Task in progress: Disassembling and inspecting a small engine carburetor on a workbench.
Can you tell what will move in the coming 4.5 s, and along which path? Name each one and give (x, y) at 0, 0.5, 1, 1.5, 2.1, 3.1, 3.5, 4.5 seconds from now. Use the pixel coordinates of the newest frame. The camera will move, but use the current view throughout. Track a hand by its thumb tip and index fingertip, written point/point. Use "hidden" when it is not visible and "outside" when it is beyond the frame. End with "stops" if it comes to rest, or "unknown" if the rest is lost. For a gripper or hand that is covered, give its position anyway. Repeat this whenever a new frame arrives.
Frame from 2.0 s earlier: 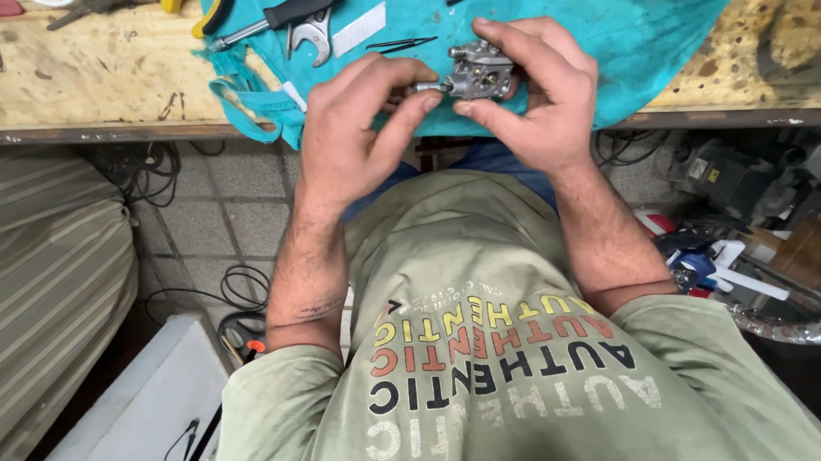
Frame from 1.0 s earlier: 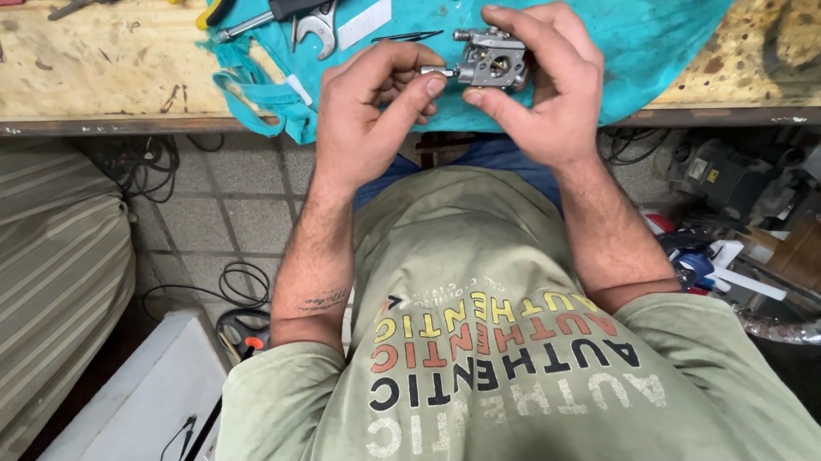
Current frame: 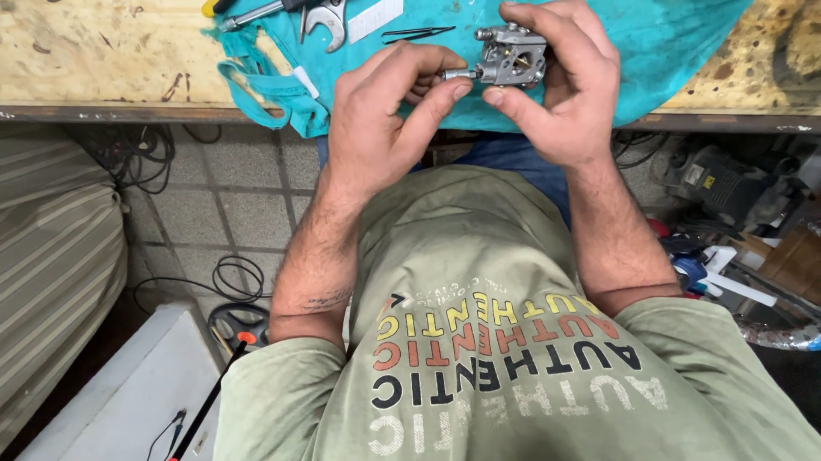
small metal carburetor: (512, 58) (512, 56) (512, 58) (513, 57) (513, 58) (529, 51) stops
small silver screwdriver bit: (459, 74) (459, 73) (460, 74) (460, 74) (460, 75) (482, 74) stops
left hand: (463, 88)/(457, 69) (462, 87)/(456, 69) (461, 88)/(455, 68) (462, 89)/(456, 67) (462, 90)/(456, 68) (486, 94)/(477, 59) stops
right hand: (483, 93)/(508, 12) (484, 93)/(508, 12) (484, 94)/(508, 12) (484, 94)/(506, 12) (485, 92)/(506, 13) (515, 94)/(528, 7) stops

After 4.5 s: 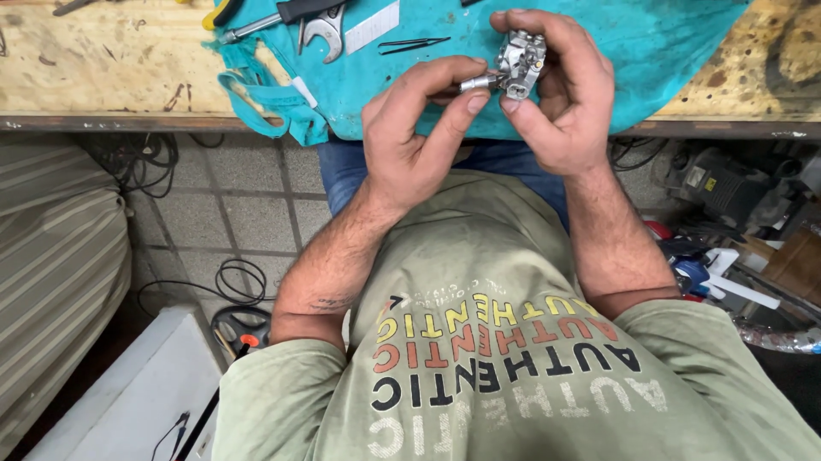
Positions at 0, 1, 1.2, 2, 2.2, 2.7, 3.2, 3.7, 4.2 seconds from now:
small silver screwdriver bit: (478, 83) (459, 71) (459, 66) (456, 56) (455, 53) (460, 37) (474, 6) outside outside
left hand: (481, 103)/(471, 66) (460, 89)/(452, 54) (460, 85)/(451, 52) (462, 76)/(451, 41) (463, 74)/(450, 41) (467, 55)/(459, 20) (477, 25)/outside (503, 17)/outside (501, 21)/outside
right hand: (509, 103)/(517, 20) (485, 104)/(518, 25) (487, 101)/(519, 22) (478, 93)/(530, 25) (478, 86)/(530, 31) (488, 82)/(541, 31) (489, 89)/(560, 58) (492, 89)/(568, 67) (488, 87)/(557, 74)

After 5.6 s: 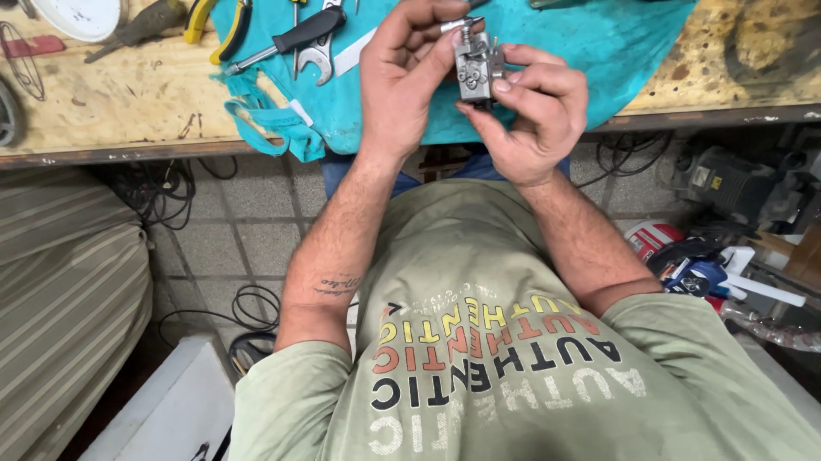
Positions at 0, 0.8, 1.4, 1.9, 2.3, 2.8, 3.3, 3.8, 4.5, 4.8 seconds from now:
small metal carburetor: (477, 72) (478, 78) (476, 79) (478, 79) (481, 79) (485, 78) (490, 79) (488, 77) (487, 63) (497, 52)
small silver screwdriver bit: (455, 24) (462, 28) (467, 27) (469, 26) (477, 30) (483, 32) (475, 46) (466, 49) (454, 53) (458, 53)
left hand: (458, 44)/(454, 10) (464, 47)/(463, 14) (468, 46)/(467, 11) (467, 43)/(473, 12) (468, 45)/(473, 19) (455, 42)/(474, 20) (468, 62)/(479, 28) (465, 56)/(478, 28) (470, 74)/(462, 33) (466, 70)/(463, 24)
right hand: (458, 103)/(503, 87) (458, 107)/(504, 103) (457, 106)/(488, 110) (461, 104)/(503, 109) (468, 102)/(504, 108) (469, 102)/(505, 109) (470, 101)/(502, 110) (457, 103)/(500, 105) (474, 93)/(514, 72) (482, 84)/(527, 56)

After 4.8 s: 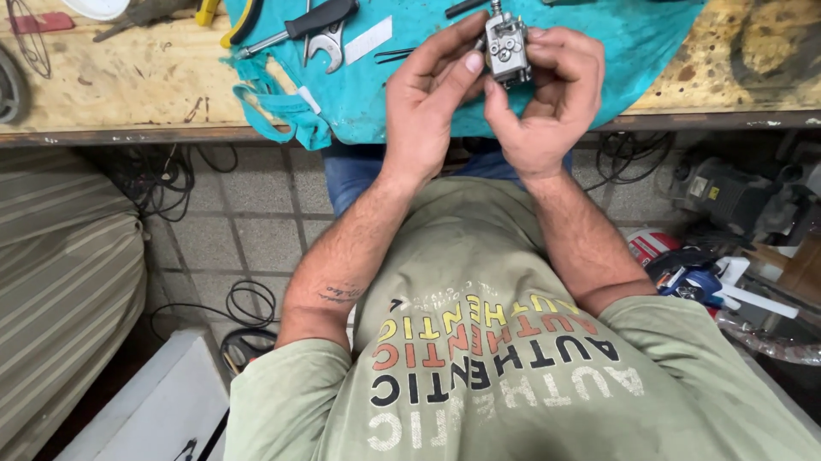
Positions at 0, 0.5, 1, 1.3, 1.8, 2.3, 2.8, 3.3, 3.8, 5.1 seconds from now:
small metal carburetor: (507, 49) (538, 38) (562, 41) (571, 45) (572, 47) (572, 52) (574, 54) (570, 55) stops
small silver screwdriver bit: (468, 49) (475, 49) (517, 68) (523, 64) (521, 75) (531, 73) (542, 73) hidden hidden hidden
left hand: (475, 67)/(474, 20) (480, 68)/(475, 32) (507, 94)/(503, 71) (507, 90)/(510, 65) (526, 94)/(516, 63) (524, 90)/(532, 55) (532, 86)/(545, 55) (537, 87)/(550, 56) (535, 87)/(555, 53) (532, 85)/(550, 44)
right hand: (490, 80)/(537, 53) (554, 72)/(574, 11) (589, 56)/outside (594, 58)/(597, 5) (606, 57)/(590, 9) (598, 65)/(587, 22) (600, 60)/(580, 25) (597, 59)/(575, 31) (596, 60)/(580, 25) (596, 53)/(578, 25)

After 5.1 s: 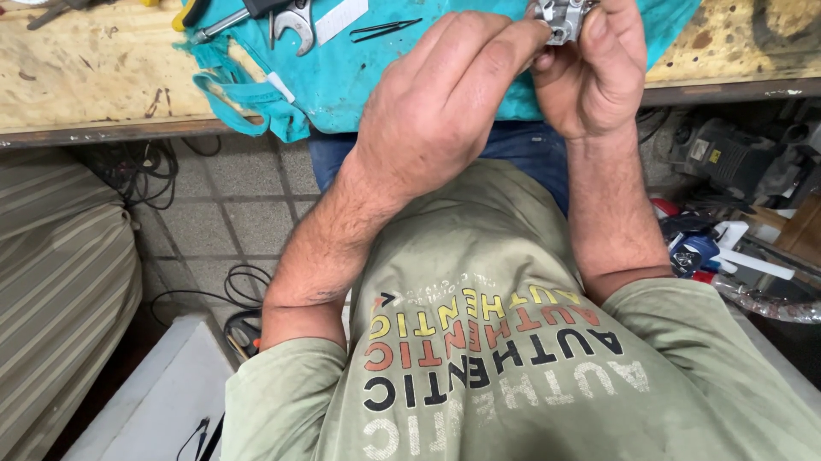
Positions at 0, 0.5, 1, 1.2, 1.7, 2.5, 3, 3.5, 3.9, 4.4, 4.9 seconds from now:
small silver screwdriver bit: hidden hidden hidden hidden hidden hidden (525, 45) (523, 45) (524, 50) (518, 46) (549, 56)
left hand: (522, 69)/(543, 20) (529, 62)/(541, 21) (532, 62)/(543, 19) (532, 64)/(543, 21) (533, 61)/(542, 19) (528, 56)/(536, 22) (524, 57)/(531, 18) (521, 57)/(524, 20) (523, 62)/(528, 27) (517, 61)/(508, 35) (533, 78)/(535, 55)

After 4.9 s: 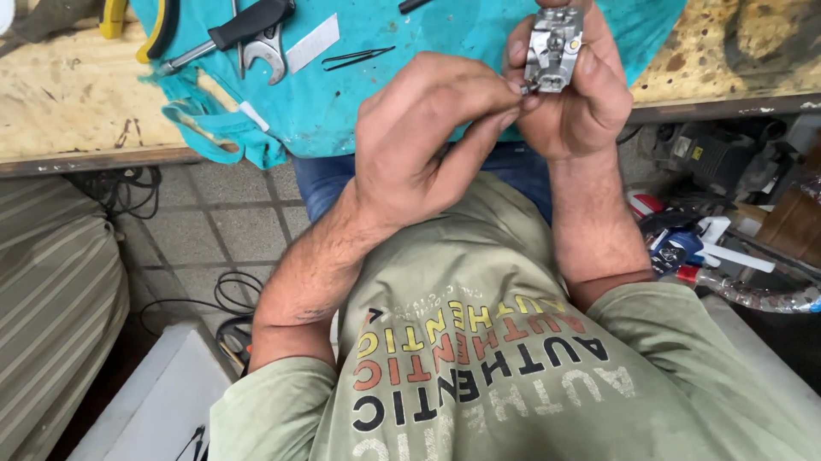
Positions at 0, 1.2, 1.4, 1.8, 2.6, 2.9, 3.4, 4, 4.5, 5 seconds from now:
small metal carburetor: (553, 50) (546, 47) (544, 48) (548, 47) (542, 29) (538, 36) (536, 37) (547, 32) (566, 20) (552, 24)
small silver screwdriver bit: (525, 90) hidden hidden (454, 71) (402, 61) (402, 61) (402, 61) hidden hidden hidden
white-backed sandpaper strip: (312, 44) (312, 44) (312, 44) (312, 44) (312, 44) (325, 41) (328, 35) (477, 72) (525, 61) (520, 64)
left hand: (510, 112)/(510, 93) (510, 105)/(518, 82) (506, 104)/(513, 83) (455, 87)/(443, 69) (293, 46)/(281, 28) (309, 55)/(303, 30) (315, 53)/(296, 25) (469, 88)/(483, 50) (520, 81)/(532, 40) (526, 81)/(530, 50)
right hand: (581, 56)/outside (577, 54)/(547, 9) (576, 53)/(543, 6) (578, 53)/(550, 10) (570, 48)/outside (568, 55)/(549, 3) (562, 51)/(539, 6) (569, 64)/outside (585, 55)/outside (570, 55)/outside

